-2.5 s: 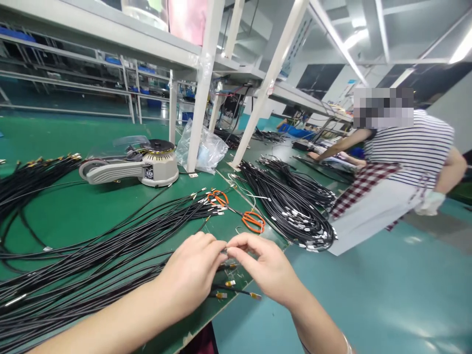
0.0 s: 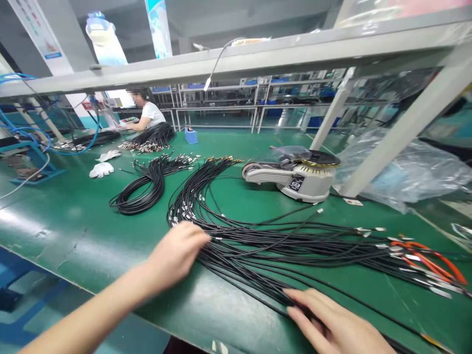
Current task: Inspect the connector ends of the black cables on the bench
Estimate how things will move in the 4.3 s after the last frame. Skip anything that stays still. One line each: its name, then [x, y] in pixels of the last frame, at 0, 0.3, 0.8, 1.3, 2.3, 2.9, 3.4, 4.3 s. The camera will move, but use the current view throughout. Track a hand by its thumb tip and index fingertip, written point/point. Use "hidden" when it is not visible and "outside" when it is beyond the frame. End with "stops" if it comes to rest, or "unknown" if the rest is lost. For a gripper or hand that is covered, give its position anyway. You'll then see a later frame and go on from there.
bundle of black cables with white sleeves: [254, 236] [243, 238] [253, 239] [246, 227] [228, 223] [224, 212] [222, 208] [218, 214]
left hand: [202, 245]/[215, 241] [213, 250]/[219, 221] [240, 247]/[239, 231] [237, 220]/[239, 209] [207, 228]/[209, 221] [203, 203]/[205, 202] [202, 200]/[204, 200] [193, 214]/[203, 210]

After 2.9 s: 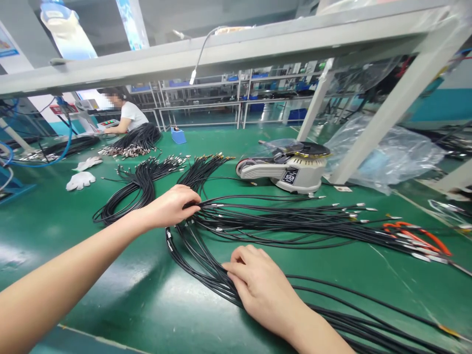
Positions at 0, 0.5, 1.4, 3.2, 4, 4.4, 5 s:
bundle of black cables with white sleeves: [225, 216] [227, 214] [232, 222] [237, 218] stops
left hand: [201, 208]/[202, 207] [199, 206]/[201, 205] [191, 222]/[201, 217] outside unknown
right hand: [233, 269]/[224, 271] [192, 223]/[193, 228] [201, 229]/[201, 232] unknown

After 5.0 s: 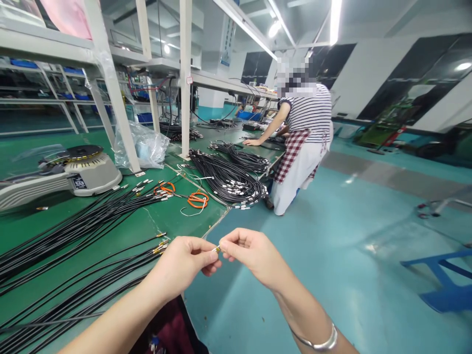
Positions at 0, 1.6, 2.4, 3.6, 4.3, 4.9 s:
black cable with connector: hidden hidden outside outside outside [24, 348]

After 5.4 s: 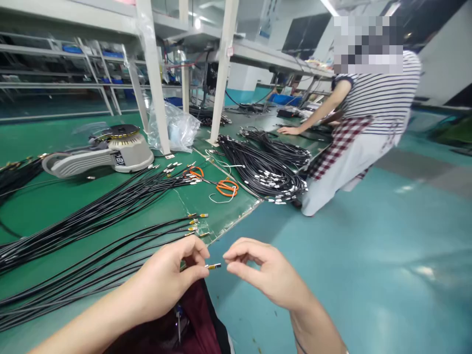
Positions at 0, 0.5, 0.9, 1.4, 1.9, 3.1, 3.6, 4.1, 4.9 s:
black cable with connector: [96, 294] [95, 294] [92, 306] [75, 310] hidden hidden hidden hidden hidden
black cable with connector: hidden hidden hidden hidden outside outside [45, 306] [99, 290] [83, 308]
left hand: [207, 267]/[206, 264] [205, 265]/[204, 278] [209, 273]/[207, 290] [206, 267]/[210, 253] outside outside outside [121, 282]/[129, 285] [206, 261]/[208, 271]
right hand: [229, 264]/[226, 262] [215, 261]/[215, 269] [215, 270]/[215, 280] unknown

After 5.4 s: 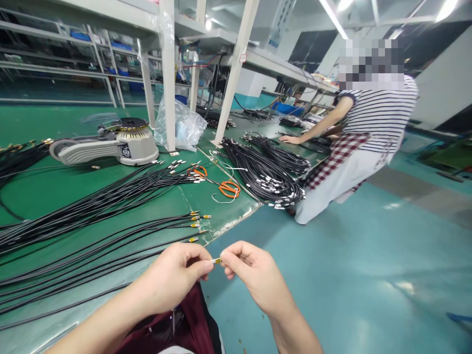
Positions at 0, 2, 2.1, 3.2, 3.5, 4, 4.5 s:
black cable with connector: hidden outside outside [83, 279] [80, 273] [91, 271] [94, 286]
left hand: [215, 262]/[213, 276] outside outside [95, 283]/[99, 285] [152, 259]/[153, 264] [216, 250]/[215, 253] [214, 254]/[210, 268]
right hand: [220, 252]/[221, 260] [68, 280]/[68, 284] [69, 278]/[73, 283] [212, 234]/[204, 237] [225, 241]/[215, 244] [227, 243]/[225, 244] [224, 247]/[226, 260]

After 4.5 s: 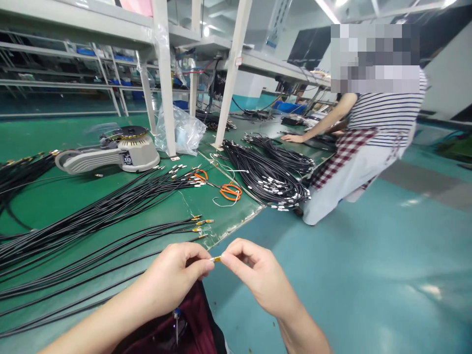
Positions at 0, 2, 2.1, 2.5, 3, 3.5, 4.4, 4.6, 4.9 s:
black cable with connector: [92, 297] [2, 326] hidden hidden hidden hidden hidden hidden hidden
black cable with connector: hidden hidden [53, 310] [53, 310] [61, 307] [49, 319] [40, 321] [51, 318] [79, 310]
left hand: [214, 261]/[210, 276] [174, 285]/[177, 254] [73, 322]/[86, 289] outside outside outside outside outside [12, 341]/[38, 330]

